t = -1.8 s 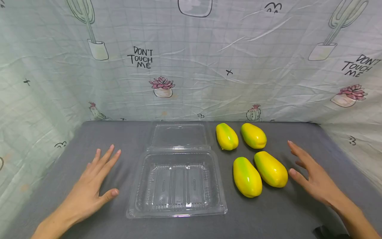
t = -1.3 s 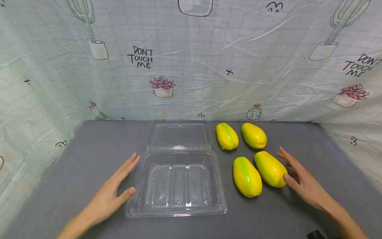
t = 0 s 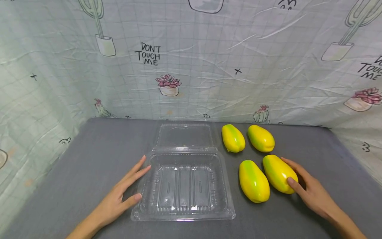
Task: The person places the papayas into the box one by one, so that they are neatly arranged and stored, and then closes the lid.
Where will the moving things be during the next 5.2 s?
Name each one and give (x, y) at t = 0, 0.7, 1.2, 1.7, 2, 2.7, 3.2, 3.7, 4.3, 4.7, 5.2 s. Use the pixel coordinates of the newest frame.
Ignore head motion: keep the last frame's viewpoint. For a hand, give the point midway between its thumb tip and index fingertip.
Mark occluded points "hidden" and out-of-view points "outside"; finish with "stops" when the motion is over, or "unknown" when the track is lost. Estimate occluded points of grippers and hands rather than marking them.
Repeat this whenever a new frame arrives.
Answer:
yellow-green papaya: (280, 175) (280, 175) (285, 169) (271, 157) (257, 154) (223, 151) (200, 150) (186, 150) (170, 161) (170, 163) (168, 167)
left hand: (144, 182) (144, 181) (144, 181) (145, 187) (146, 191) stops
right hand: (283, 169) (284, 171) (290, 166) (277, 160) (264, 157) (228, 156) (204, 155) (189, 155) (171, 165) (170, 167) (169, 170)

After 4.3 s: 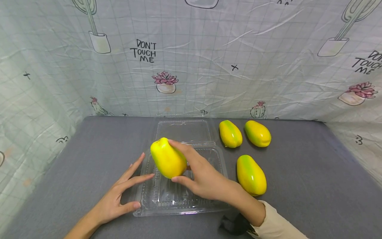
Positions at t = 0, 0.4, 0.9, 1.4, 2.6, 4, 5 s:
right hand: (170, 162) (169, 165) (168, 167) (168, 165) (170, 163) (197, 153) (247, 157)

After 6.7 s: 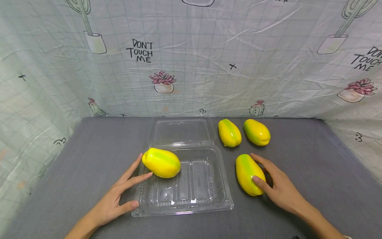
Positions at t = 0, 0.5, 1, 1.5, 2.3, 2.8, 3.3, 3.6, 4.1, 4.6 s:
yellow-green papaya: (251, 175) (250, 175) (249, 177) (249, 178) (252, 173) (250, 165) (242, 160) (236, 155) (222, 148) (204, 147)
right hand: (251, 166) (250, 168) (249, 170) (249, 171) (252, 170) (252, 164) (246, 160) (239, 156) (226, 150) (205, 151)

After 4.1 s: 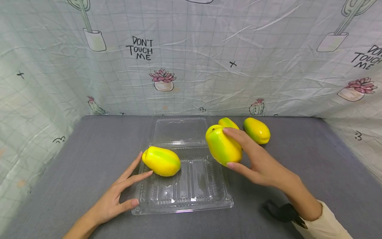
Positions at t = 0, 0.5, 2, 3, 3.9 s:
yellow-green papaya: (224, 145) (206, 145) (196, 157) (197, 159) (197, 161)
right hand: (226, 149) (206, 149) (192, 161) stops

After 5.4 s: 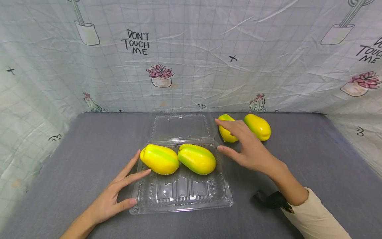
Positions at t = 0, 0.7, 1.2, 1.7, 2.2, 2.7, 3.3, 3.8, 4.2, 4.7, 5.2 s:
yellow-green papaya: (258, 127) (258, 127) (258, 127) (258, 127) (258, 127) (258, 127) (257, 128) (258, 127) (257, 124) (255, 120) (239, 123)
right hand: (217, 136) (257, 114) (266, 113) (264, 118) (258, 120) (259, 121) (258, 122) (257, 123) (258, 122) (257, 121) (244, 126)

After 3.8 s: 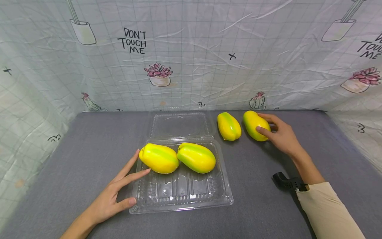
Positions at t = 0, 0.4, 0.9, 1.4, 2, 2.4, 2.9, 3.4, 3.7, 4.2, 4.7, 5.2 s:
yellow-green papaya: (257, 126) (257, 122) (254, 119) (238, 122) (217, 128) (204, 134) (183, 152) (169, 161) (164, 167) (159, 176) (156, 184) (154, 187)
right hand: (257, 122) (257, 120) (256, 120) (243, 125) (224, 134) (210, 141) (187, 156) (173, 165) (167, 171) (161, 181) (157, 189) (155, 191)

